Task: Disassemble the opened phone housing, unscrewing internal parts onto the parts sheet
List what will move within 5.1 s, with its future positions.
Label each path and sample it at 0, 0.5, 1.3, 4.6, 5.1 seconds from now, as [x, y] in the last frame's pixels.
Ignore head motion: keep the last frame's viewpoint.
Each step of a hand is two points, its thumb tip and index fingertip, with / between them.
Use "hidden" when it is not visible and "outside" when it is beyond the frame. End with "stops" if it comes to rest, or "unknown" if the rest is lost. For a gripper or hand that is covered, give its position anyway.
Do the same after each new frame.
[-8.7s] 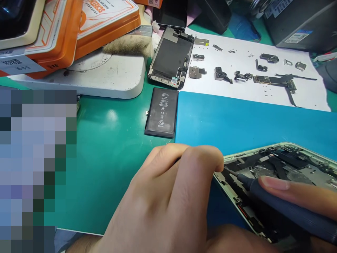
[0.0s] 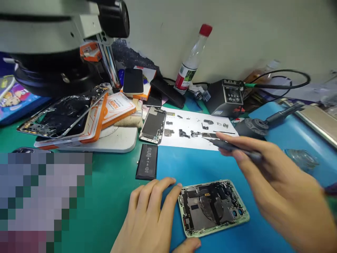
opened pale green phone housing: [212, 207] [215, 211] [205, 226] [206, 210] [208, 211]
dark grey precision screwdriver: hidden [212, 132] [213, 205] hidden hidden
left hand: [196, 230]/[178, 187] [186, 226]/[180, 182] [177, 227]/[181, 224] [215, 243]/[178, 207] [213, 240]/[179, 205]

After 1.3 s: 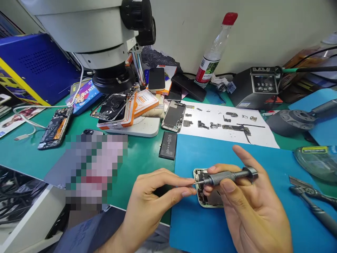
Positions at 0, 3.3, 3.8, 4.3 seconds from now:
opened pale green phone housing: [216, 188] [218, 179] [220, 181] [223, 194]
dark grey precision screwdriver: [225, 178] hidden hidden [265, 194]
left hand: [192, 187]/[196, 184] [225, 203]/[195, 178] [224, 204]/[195, 177] [219, 233]/[204, 179]

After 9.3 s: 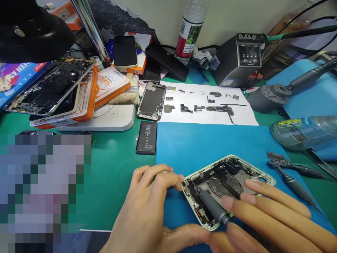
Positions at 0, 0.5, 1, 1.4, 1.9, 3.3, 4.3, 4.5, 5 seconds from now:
opened pale green phone housing: [226, 188] [221, 184] [221, 194] [211, 192] [202, 192] [205, 182] [198, 184] stops
dark grey precision screwdriver: hidden hidden outside [307, 175] [312, 178] stops
left hand: [205, 224]/[181, 189] [193, 212]/[179, 186] [184, 214]/[185, 194] [169, 211]/[175, 190] [191, 207]/[201, 178] [201, 199]/[218, 173] [185, 200]/[196, 163] [187, 200]/[198, 163] [178, 142]/[173, 144]

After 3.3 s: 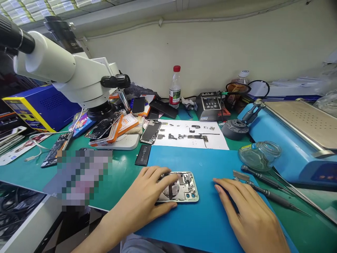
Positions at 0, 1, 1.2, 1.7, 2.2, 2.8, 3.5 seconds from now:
opened pale green phone housing: [175, 187] [168, 186] stops
left hand: [171, 199]/[180, 178] [158, 196]/[164, 168] [159, 196]/[166, 168] [155, 155]/[154, 157] [147, 140]/[143, 136] [146, 136]/[143, 130] [186, 124]/[185, 117]
right hand: [218, 193]/[214, 181] [219, 193]/[215, 181] [219, 197]/[215, 181] [221, 194]/[216, 181] [223, 193]/[218, 183] [224, 196]/[218, 183] [227, 193]/[218, 184]

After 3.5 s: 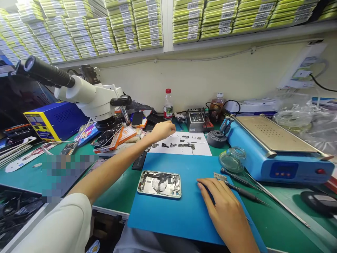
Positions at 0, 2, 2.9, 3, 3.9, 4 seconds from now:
small black phone bracket: [182, 140] [181, 140] [189, 167] [189, 171] [184, 164] [183, 163]
left hand: [176, 133]/[175, 128] [182, 141]/[182, 136] [185, 169]/[187, 161] [186, 173]/[187, 166] [185, 167]/[184, 163] [181, 164]/[182, 163]

